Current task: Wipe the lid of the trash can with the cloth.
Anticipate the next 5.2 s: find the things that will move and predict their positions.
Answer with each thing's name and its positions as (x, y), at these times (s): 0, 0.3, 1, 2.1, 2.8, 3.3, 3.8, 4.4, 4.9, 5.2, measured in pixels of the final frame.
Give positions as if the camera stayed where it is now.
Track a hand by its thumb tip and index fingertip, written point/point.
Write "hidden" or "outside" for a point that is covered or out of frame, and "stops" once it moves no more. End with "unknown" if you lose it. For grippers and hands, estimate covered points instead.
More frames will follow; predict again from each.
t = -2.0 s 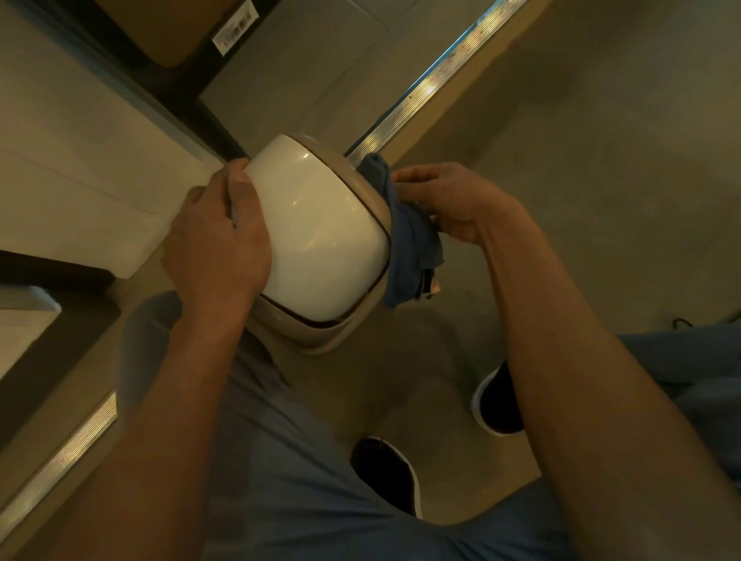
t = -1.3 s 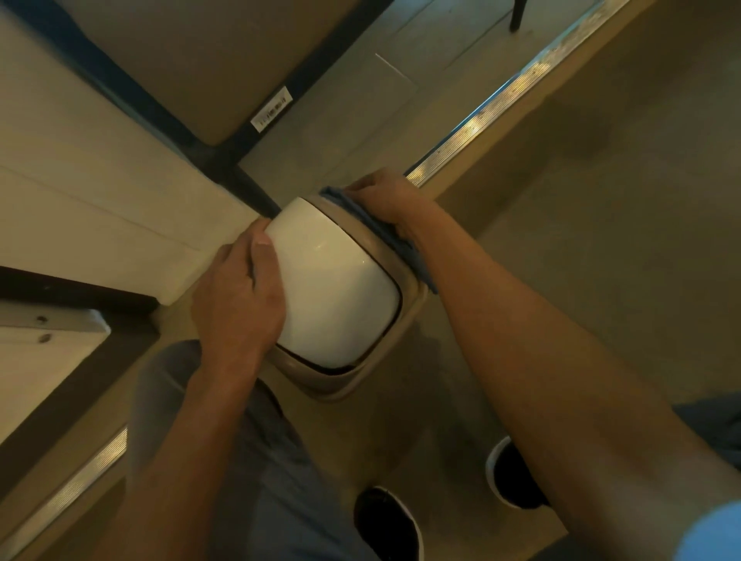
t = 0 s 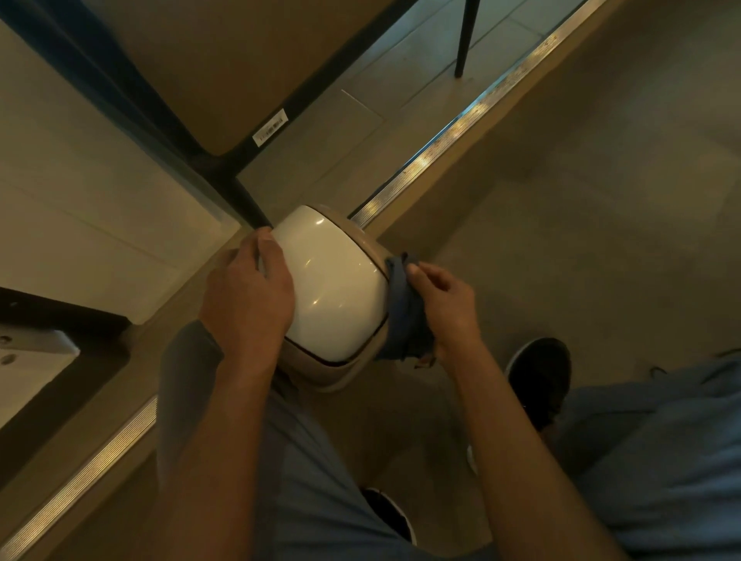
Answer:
blue cloth: (404, 312) (382, 345) (374, 357) (371, 366) (413, 304) (410, 288) (385, 284) (321, 321) (263, 337) (201, 359)
left hand: (259, 236)/(262, 230) (260, 238)/(263, 233) (269, 238)/(269, 231) (267, 239)/(268, 230) (269, 238)/(266, 227) (279, 238)/(264, 216) (349, 249)/(365, 228) (294, 270)/(302, 258) (211, 329)/(130, 280) (205, 367)/(140, 329)
right hand: (411, 269)/(409, 266) (399, 322)/(407, 316) (390, 329)/(402, 328) (390, 334)/(391, 331) (424, 250)/(423, 252) (425, 251)/(433, 239) (373, 252)/(387, 225) (342, 295)/(329, 264) (248, 290)/(236, 267) (178, 328)/(181, 300)

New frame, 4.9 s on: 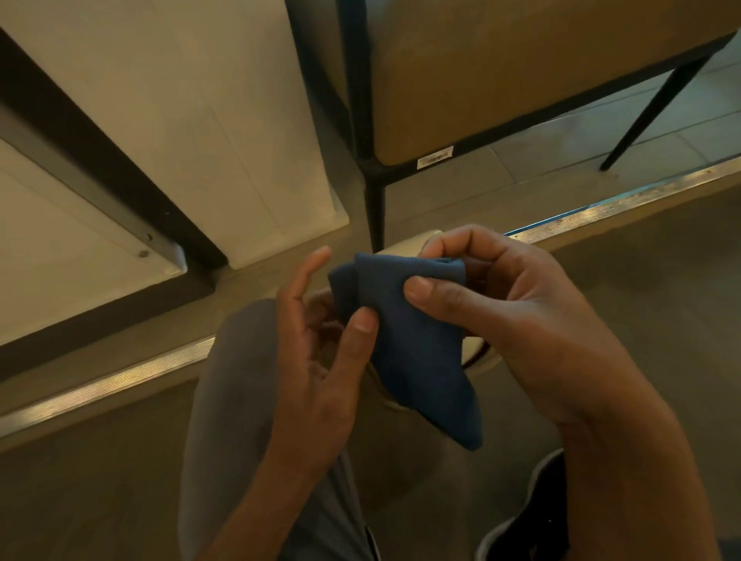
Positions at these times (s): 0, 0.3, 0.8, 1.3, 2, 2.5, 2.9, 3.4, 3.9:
blue cloth: (413, 341) (350, 334) (351, 337) (372, 376) (361, 362) (351, 357) (329, 317) (335, 323) (340, 299)
left hand: (368, 313)/(325, 246) (354, 343)/(312, 287) (348, 348)/(326, 322) (368, 376)/(349, 350) (354, 357)/(338, 333) (336, 311)/(345, 315) (369, 260)/(374, 267) (358, 272)/(360, 275) (393, 253)/(390, 261)
right hand: (429, 298)/(418, 274) (352, 302)/(351, 278) (381, 244)/(374, 234) (365, 257)/(363, 254) (367, 260)/(370, 262) (367, 260)/(370, 262) (366, 259)/(370, 263) (411, 249)/(412, 245) (415, 251)/(417, 243)

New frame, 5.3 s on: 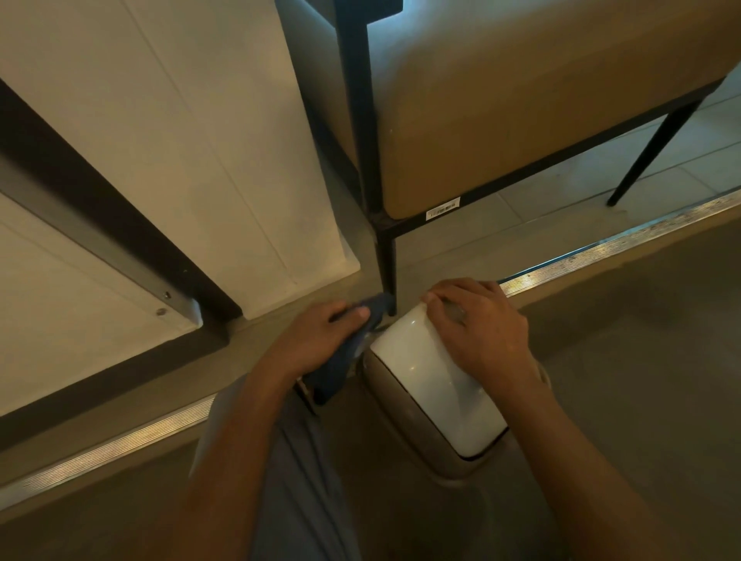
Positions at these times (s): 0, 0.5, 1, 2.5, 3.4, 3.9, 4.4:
blue cloth: (345, 353) (388, 364) (398, 340) (383, 327) (357, 354) (358, 350) (408, 318)
left hand: (366, 308)/(368, 317) (401, 298)/(404, 308) (393, 313)/(404, 298) (381, 329)/(396, 333) (413, 291)/(420, 295) (421, 287)/(431, 291) (404, 317)/(420, 311)
right hand: (432, 299)/(428, 292) (438, 299)/(435, 295) (444, 293)/(441, 288) stops

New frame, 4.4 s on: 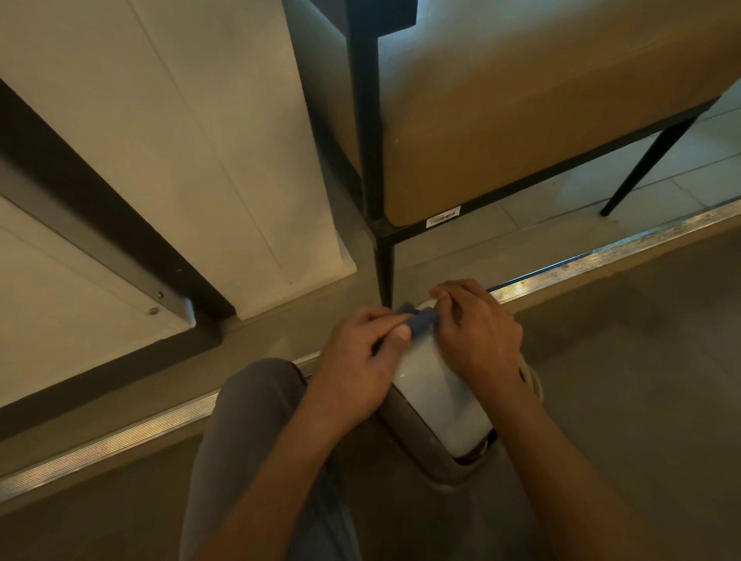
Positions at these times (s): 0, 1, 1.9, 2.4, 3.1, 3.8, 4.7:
blue cloth: (408, 327) (397, 341) (372, 389) (357, 384) (366, 404) (404, 330) (463, 374)
left hand: (404, 326)/(419, 320) (407, 352)/(402, 326) (385, 322)/(394, 342) (380, 319)/(388, 331) (365, 337)/(382, 340) (420, 343)/(418, 319) (456, 333)/(472, 305)
right hand: (443, 296)/(434, 292) (447, 301)/(438, 296) (445, 300)/(436, 293) (446, 299)/(435, 294) (446, 300)/(436, 295) (446, 298)/(437, 294) (490, 323)/(452, 322)

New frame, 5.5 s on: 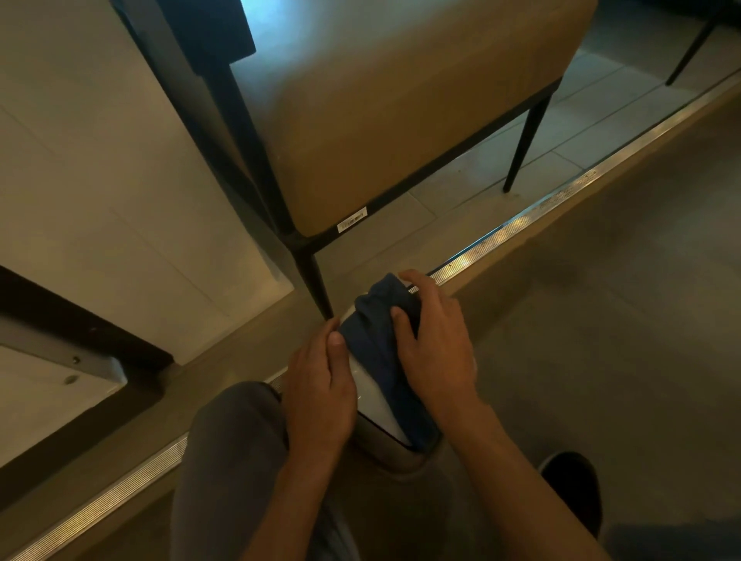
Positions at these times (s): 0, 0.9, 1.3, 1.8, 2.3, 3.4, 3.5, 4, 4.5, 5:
blue cloth: (384, 345) (382, 346) (365, 327) (373, 315) (395, 325) (391, 343) (382, 336) (374, 327) (408, 343) (404, 351)
right hand: (401, 308)/(407, 281) (371, 277)/(381, 286) (373, 320)/(379, 285) (388, 288)/(392, 279) (412, 297)/(416, 286) (354, 280)/(360, 283) (369, 285)/(371, 278) (373, 308)/(383, 286) (388, 271)/(397, 290) (387, 274)/(399, 295)

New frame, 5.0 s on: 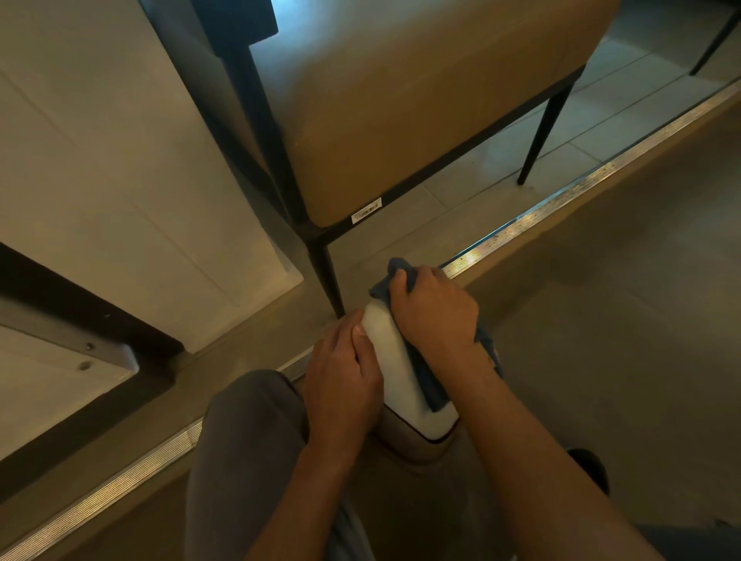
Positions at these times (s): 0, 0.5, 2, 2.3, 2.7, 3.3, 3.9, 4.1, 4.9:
blue cloth: (417, 345) (427, 341) (439, 340) (436, 354) (410, 320) (439, 358) (438, 329) (464, 342) (434, 333)
left hand: (357, 325)/(360, 307) (363, 326)/(367, 308) (362, 326)/(366, 305) (365, 326)/(367, 307) (366, 322)/(371, 305) (369, 326)/(370, 307) stops
right hand: (402, 267)/(413, 288) (418, 268)/(424, 284) (455, 307)/(455, 287) (434, 274)/(430, 286) (412, 302)/(410, 280) (437, 276)/(434, 286) (449, 327)/(454, 293) (479, 325)/(476, 302) (440, 338)/(446, 302)

